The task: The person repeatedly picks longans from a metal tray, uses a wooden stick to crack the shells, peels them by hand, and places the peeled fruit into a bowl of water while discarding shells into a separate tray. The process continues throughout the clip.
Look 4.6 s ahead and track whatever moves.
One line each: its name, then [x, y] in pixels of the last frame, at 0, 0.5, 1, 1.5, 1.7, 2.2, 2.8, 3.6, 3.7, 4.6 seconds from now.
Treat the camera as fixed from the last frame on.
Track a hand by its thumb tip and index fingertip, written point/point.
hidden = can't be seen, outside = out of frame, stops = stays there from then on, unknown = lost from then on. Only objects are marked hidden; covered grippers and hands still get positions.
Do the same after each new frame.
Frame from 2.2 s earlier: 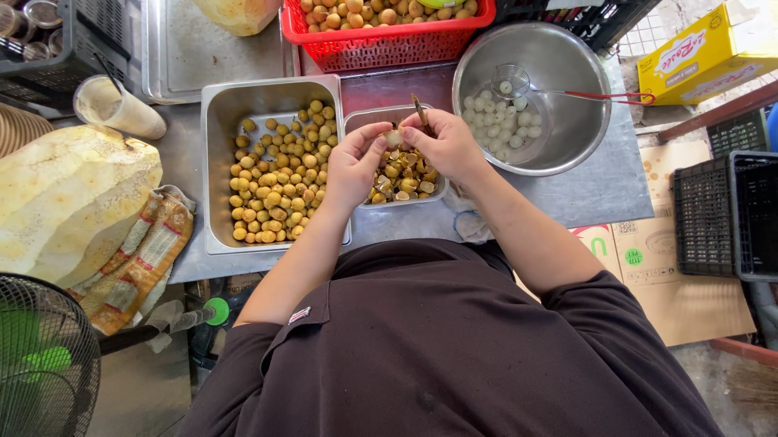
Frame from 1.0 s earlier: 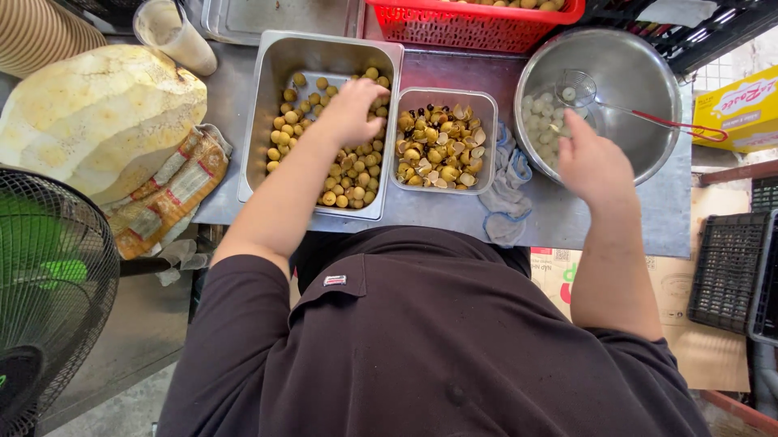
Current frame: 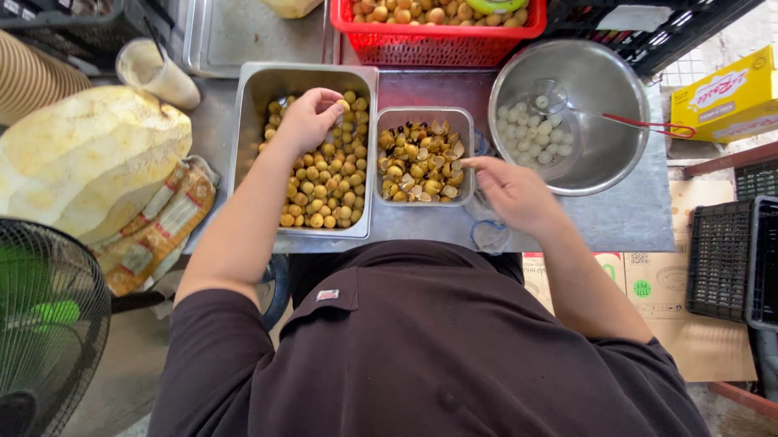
wooden-handled pitting stick: [468, 164] [435, 144] [542, 180] [462, 153] [437, 144] [431, 139] [519, 196] [529, 189] [530, 195] [431, 151]
longan: [343, 106] [413, 131] [420, 129] [424, 144] [416, 130] [418, 128] [421, 136] [424, 144] [422, 144] [416, 145]
left hand: [344, 108]/[345, 101] [402, 128]/[419, 121] [412, 133]/[424, 124] [413, 143]/[423, 124] [411, 137]/[415, 115] [417, 141]/[415, 118] [416, 120]/[423, 138] [423, 128]/[410, 153] [421, 127]/[409, 154] [414, 125]/[415, 156]
right hand: [482, 179]/[469, 166] [446, 156]/[428, 120] [447, 156]/[426, 123] [454, 133]/[443, 117] [447, 156]/[449, 134] [438, 146]/[431, 147] [435, 153]/[443, 153] [441, 156]/[441, 145] [436, 159]/[435, 150] [442, 153]/[432, 167]

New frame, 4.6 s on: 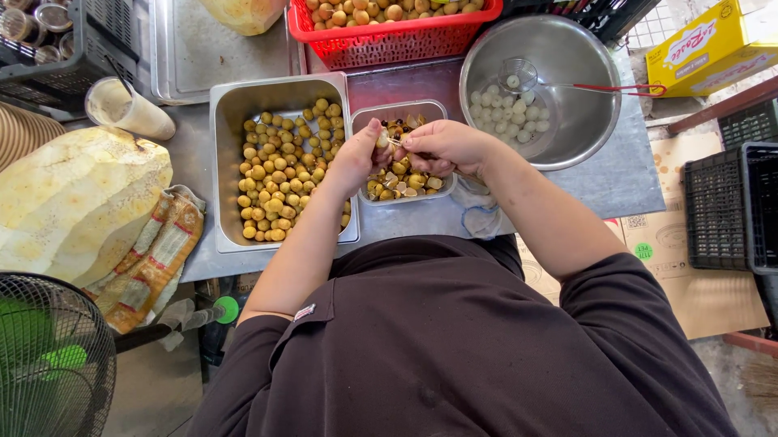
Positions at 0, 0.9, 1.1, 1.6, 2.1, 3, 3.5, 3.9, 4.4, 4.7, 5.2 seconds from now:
wooden-handled pitting stick: [396, 142] [404, 133] hidden hidden hidden [497, 150] [498, 150] [446, 138] [387, 125] [389, 125] [492, 178]
longan: [382, 138] [369, 109] [383, 122] [402, 137] hidden hidden hidden hidden hidden hidden hidden
longan: hidden hidden hidden hidden hidden [366, 128] [373, 127] [390, 160] [371, 116] [375, 120] [376, 130]
left hand: [375, 119]/[383, 150] [367, 118]/[363, 97] [376, 129]/[376, 112] [384, 138]/[389, 129] [326, 116]/[319, 112] [355, 131]/[367, 111] [371, 130]/[378, 120] [384, 159]/[393, 149] [362, 128]/[364, 101] [373, 133]/[367, 103] [368, 131]/[376, 116]
right hand: [407, 143]/[400, 158] [396, 143]/[398, 140] [409, 143]/[394, 110] [415, 145]/[402, 125] [538, 104]/[540, 73] [390, 145]/[363, 118] [401, 141]/[377, 117] [405, 117]/[395, 104] [398, 137]/[391, 132] [394, 131]/[389, 122] [391, 143]/[396, 139]

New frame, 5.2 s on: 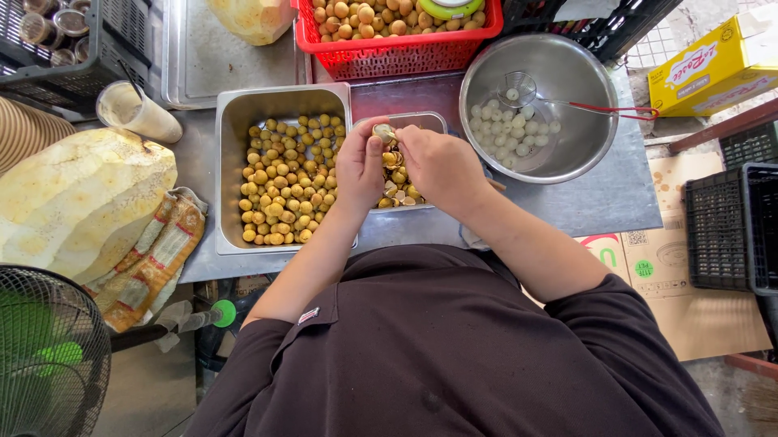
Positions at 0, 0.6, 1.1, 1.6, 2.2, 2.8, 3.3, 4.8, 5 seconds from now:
wooden-handled pitting stick: [496, 185] [399, 139] [401, 148] [402, 155] [399, 147] hidden hidden hidden hidden
longan: [384, 134] [390, 137] [392, 150] [390, 152] [377, 143] [454, 86] hidden hidden hidden
longan: hidden hidden hidden hidden hidden hidden hidden [391, 158] [367, 124]
left hand: [377, 134]/[385, 120] [378, 136]/[389, 131] [383, 136]/[379, 156] [381, 132]/[391, 158] [370, 122]/[377, 160] [381, 142]/[390, 158] [255, 172]/[254, 159] [382, 145]/[399, 149] [355, 126]/[370, 108]
right hand: [399, 147]/[403, 143] [403, 146]/[407, 141] [405, 155]/[402, 158] [405, 151]/[398, 166] [408, 146]/[398, 149] [476, 98]/[466, 71] [494, 114]/[487, 93] [405, 103]/[393, 88] [409, 137]/[405, 107]

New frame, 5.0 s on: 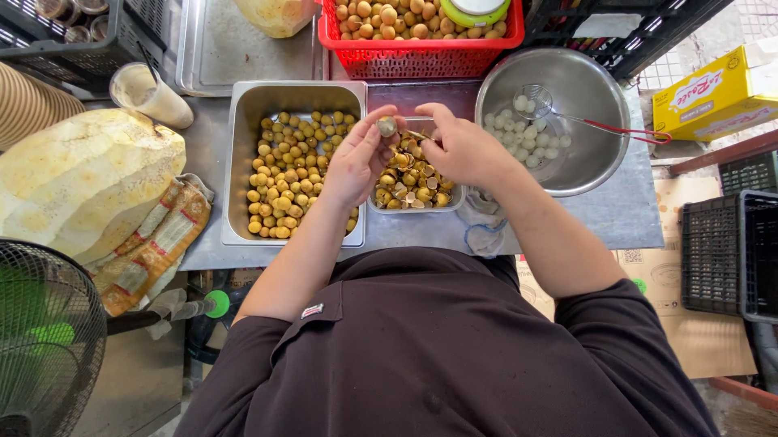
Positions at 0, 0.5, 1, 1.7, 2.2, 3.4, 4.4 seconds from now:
wooden-handled pitting stick: hidden [405, 127] [499, 173] [409, 149] [411, 156] hidden hidden
longan: [387, 126] [390, 124] [387, 140] [404, 147] [395, 145] [390, 126] hidden
left hand: [375, 127]/[391, 111] [385, 129]/[394, 104] [382, 110]/[386, 146] [399, 134]/[390, 161] [386, 130]/[396, 148] [377, 127]/[380, 112] [275, 203]/[268, 186]
right hand: [427, 141]/[425, 112] [414, 136]/[406, 130] [403, 153]/[411, 149] [417, 160]/[416, 168] [420, 155]/[413, 163] [418, 151]/[419, 120] [552, 115]/[562, 85]

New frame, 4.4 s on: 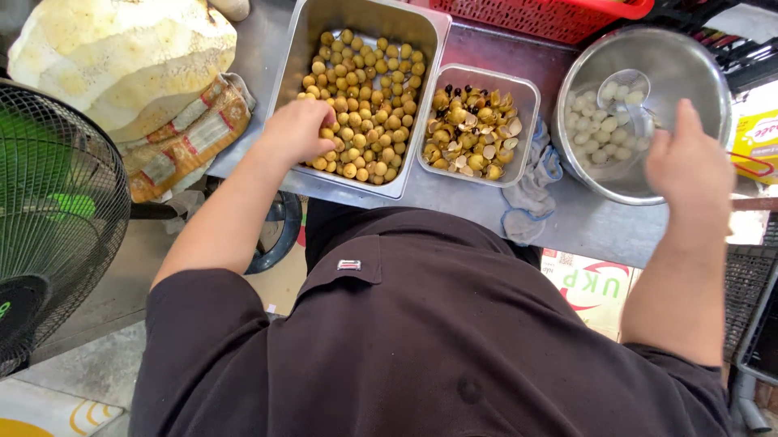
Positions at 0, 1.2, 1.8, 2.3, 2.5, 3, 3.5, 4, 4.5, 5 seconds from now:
wooden-handled pitting stick: hidden [623, 182] [596, 178] [504, 119] [503, 115] [505, 120] [583, 199] [481, 135] [516, 112] [523, 93]
longan: hidden [476, 117] [478, 110] [480, 106] [484, 100] [483, 109] [473, 122] [465, 125] [494, 111] [495, 116]
left hand: [330, 141]/[328, 122] [465, 121]/[475, 108] [476, 149]/[482, 141] [466, 107]/[481, 84] [469, 105]/[482, 80] [478, 109]/[490, 91] [477, 94]/[458, 132] [464, 97]/[466, 135] [484, 117]/[496, 97] [487, 119]/[494, 103]
right hand: [663, 132]/[686, 100] [505, 143]/[486, 109] [509, 125]/[499, 101] [513, 137]/[516, 121] [511, 133]/[504, 123] [509, 132]/[510, 119] [495, 149]/[499, 145] [487, 138]/[473, 148] [510, 118]/[509, 107] [513, 105]/[510, 106]

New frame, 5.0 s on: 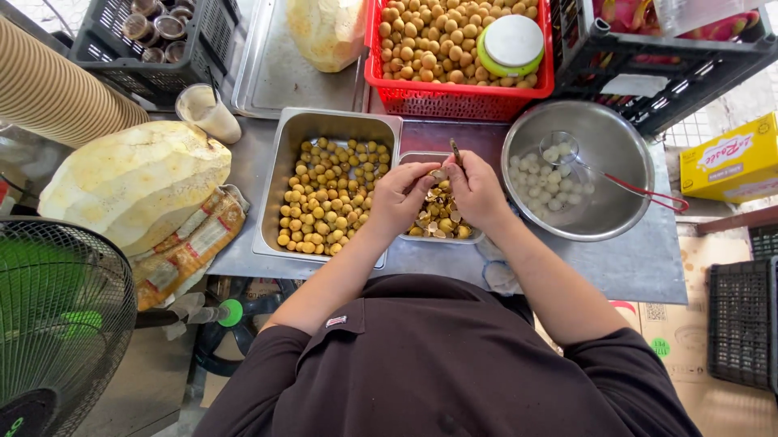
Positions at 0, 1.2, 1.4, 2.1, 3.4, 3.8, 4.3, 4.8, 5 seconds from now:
wooden-handled pitting stick: [456, 153] [469, 190] [479, 206] [502, 239] [548, 214] [546, 209] [545, 211] [544, 213] [534, 211]
longan: [438, 175] [455, 183] [514, 149] hidden hidden hidden hidden hidden hidden
left hand: [430, 179]/[434, 165] [448, 196]/[443, 185] [444, 194]/[442, 172] [305, 230]/[302, 184] [420, 177]/[431, 163] [425, 181]/[433, 172] stops
right hand: [450, 164]/[449, 165] [472, 194]/[457, 176] [522, 164]/[522, 136] [491, 249]/[505, 223] [454, 196]/[438, 164] [457, 199]/[434, 171] [458, 177]/[447, 155] [451, 193]/[431, 172] [448, 192]/[433, 172]

